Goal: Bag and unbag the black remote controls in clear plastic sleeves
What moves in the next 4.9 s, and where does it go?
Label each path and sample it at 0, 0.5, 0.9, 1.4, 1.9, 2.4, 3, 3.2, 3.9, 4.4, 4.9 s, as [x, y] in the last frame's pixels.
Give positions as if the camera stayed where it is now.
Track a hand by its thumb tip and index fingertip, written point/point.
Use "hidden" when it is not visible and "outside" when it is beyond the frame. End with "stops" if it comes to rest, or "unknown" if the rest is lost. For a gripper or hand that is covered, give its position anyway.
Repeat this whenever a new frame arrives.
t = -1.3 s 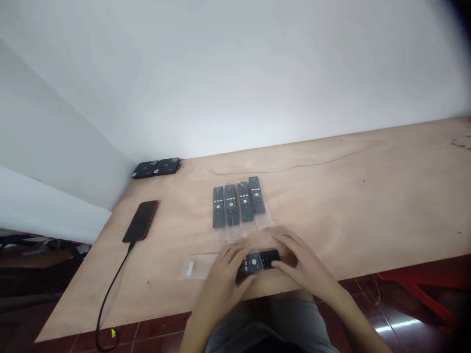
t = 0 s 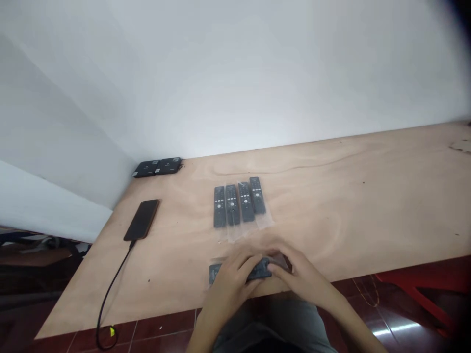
black remote control: [241, 270] [279, 268] [296, 262] [301, 233] [272, 197] [267, 194] [269, 199] stops
clear plastic sleeve: [247, 269] [284, 268] [301, 264] [302, 239] [274, 202] [268, 199] [270, 204] stops
left hand: [261, 277]/[266, 259] [264, 277]/[270, 265] [239, 260]/[246, 252] [242, 253]/[245, 237] [244, 253]/[247, 240] [243, 254]/[246, 240] [235, 246]/[238, 239] [238, 248]/[238, 241] [235, 249]/[236, 244] [218, 243]/[210, 260] [224, 246]/[213, 261]
right hand: [270, 266]/[265, 257] [305, 262]/[304, 265] [323, 272]/[319, 274] [306, 260]/[302, 243] [280, 218]/[274, 206] [265, 236]/[258, 226] [268, 239]/[262, 235] [269, 239]/[262, 236] [270, 233]/[272, 238] [269, 234]/[284, 246] [269, 235]/[283, 249]

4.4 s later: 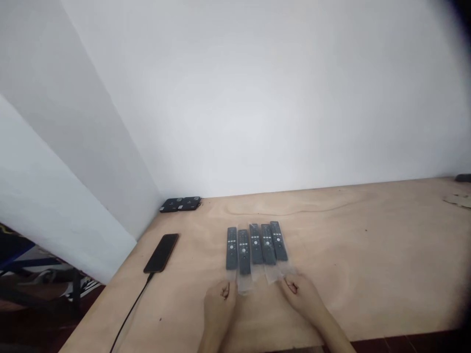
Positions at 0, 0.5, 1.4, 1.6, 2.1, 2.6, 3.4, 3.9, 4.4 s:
black remote control: [231, 248] [231, 248] [229, 253] [226, 271] [245, 303] [247, 308] [252, 315] [252, 314] [256, 317]
clear plastic sleeve: [231, 255] [231, 255] [229, 261] [230, 279] [254, 306] [256, 307] [259, 315] [260, 311] [261, 315]
left hand: [230, 284]/[222, 302] [236, 287]/[225, 303] [222, 282]/[237, 261] [225, 306]/[237, 282] [260, 317]/[263, 302] [254, 317]/[257, 297] [244, 326]/[245, 308] [242, 327]/[247, 302] [243, 327]/[250, 304]
right hand: [280, 277]/[296, 294] [280, 279]/[295, 297] [279, 285]/[296, 300] [280, 285]/[298, 300] [299, 295]/[300, 305] [291, 296]/[290, 304] [300, 309]/[296, 323] [294, 296]/[288, 301] [290, 297]/[286, 304]

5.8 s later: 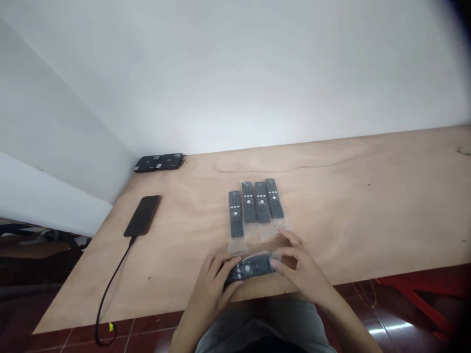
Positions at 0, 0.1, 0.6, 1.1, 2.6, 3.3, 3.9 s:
black remote control: [247, 269] [246, 269] [264, 263] [291, 259] [220, 265] [220, 218] [219, 220]
black remote control: [235, 214] [235, 214] [235, 214] [235, 214] [235, 214] [235, 214] [262, 257]
clear plastic sleeve: [249, 268] [249, 268] [251, 263] [195, 268] [188, 222] stops
clear plastic sleeve: [236, 222] [236, 222] [236, 222] [236, 222] [236, 222] [236, 222] [270, 272]
left hand: [238, 277]/[241, 258] [238, 277]/[240, 259] [229, 277]/[234, 260] [178, 253]/[193, 238] [223, 256]/[221, 246] [222, 220]/[232, 206] [254, 276]/[268, 261]
right hand: [271, 260]/[271, 260] [271, 260]/[270, 260] [290, 252]/[289, 255] [314, 250]/[310, 244] [238, 266]/[230, 266] [253, 239]/[245, 222] [289, 252]/[281, 239]

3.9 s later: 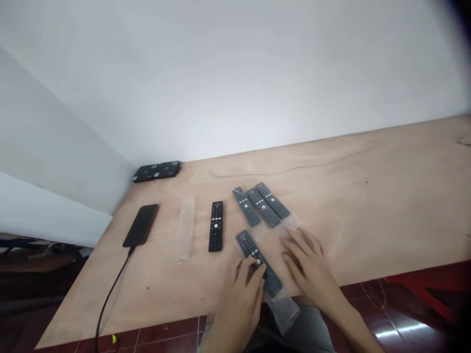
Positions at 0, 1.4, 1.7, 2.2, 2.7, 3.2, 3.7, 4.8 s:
black remote control: [258, 263] [241, 271] [241, 270] [242, 273] [243, 274] [242, 275] [260, 273] [293, 263]
clear plastic sleeve: [267, 277] [249, 268] [249, 266] [250, 270] [249, 272] [247, 272] [255, 273] [181, 259]
left hand: [252, 281]/[266, 266] [231, 280]/[236, 260] [233, 279]/[238, 261] [232, 283]/[238, 263] [232, 283]/[238, 264] [232, 284]/[239, 264] [235, 285]/[240, 266] [157, 252]/[166, 249]
right hand: [287, 256]/[280, 243] [285, 259]/[279, 253] [285, 255]/[283, 257] [280, 259]/[273, 259] [272, 260]/[270, 265] [264, 266]/[264, 265] [283, 265]/[282, 265] [312, 273]/[304, 264]

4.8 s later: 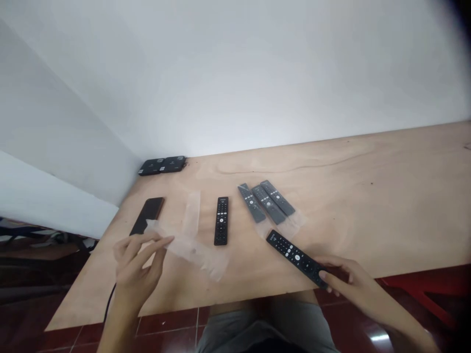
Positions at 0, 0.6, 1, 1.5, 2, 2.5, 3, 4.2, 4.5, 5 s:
black remote control: [297, 259] [253, 244] [243, 229] [240, 225] [240, 224] [238, 220] stops
black remote control: [252, 203] [252, 203] [252, 203] [252, 203] [252, 203] [253, 208] [256, 217] [258, 269] [234, 261] [235, 260]
clear plastic sleeve: [188, 250] [195, 224] [197, 220] stops
clear plastic sleeve: [255, 209] [255, 209] [255, 209] [255, 209] [255, 209] [255, 214] [258, 222] [265, 269] [244, 260] [244, 259]
left hand: [164, 242]/[173, 240] [193, 205]/[202, 206] [199, 214]/[203, 200] [204, 220]/[203, 202] [245, 249]/[241, 222] [244, 243]/[238, 217] [241, 240]/[237, 219] [239, 259]/[239, 259] [216, 255]/[217, 255] [218, 256]/[218, 255]
right hand: [316, 268]/[307, 260] [263, 256]/[259, 248] [252, 241]/[253, 226] [256, 232]/[248, 226] [258, 233]/[249, 222] [256, 244]/[250, 230] [262, 234]/[257, 228] [285, 270]/[278, 261] [297, 242]/[294, 248] [282, 250]/[279, 252]

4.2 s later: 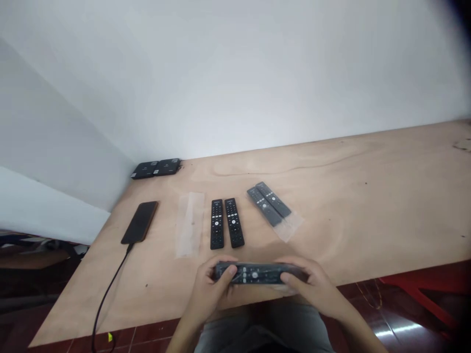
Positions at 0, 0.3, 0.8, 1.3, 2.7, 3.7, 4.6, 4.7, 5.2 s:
black remote control: [254, 274] [229, 266] [230, 265] [233, 269] [240, 273] [273, 238] [251, 224] stops
clear plastic sleeve: [261, 274] [240, 265] [239, 264] [241, 267] [242, 271] hidden [190, 226] [190, 226] [185, 225]
left hand: [235, 264]/[234, 264] [211, 261]/[213, 260] [213, 261]/[214, 260] [216, 264]/[216, 261] [221, 273]/[221, 268] unknown
right hand: [281, 274]/[274, 265] [293, 245]/[290, 251] [278, 254]/[275, 255] [287, 251]/[284, 266] [269, 266]/[271, 266] [294, 248]/[293, 244] [260, 240]/[256, 234] [262, 238]/[257, 235] [270, 236]/[264, 223]

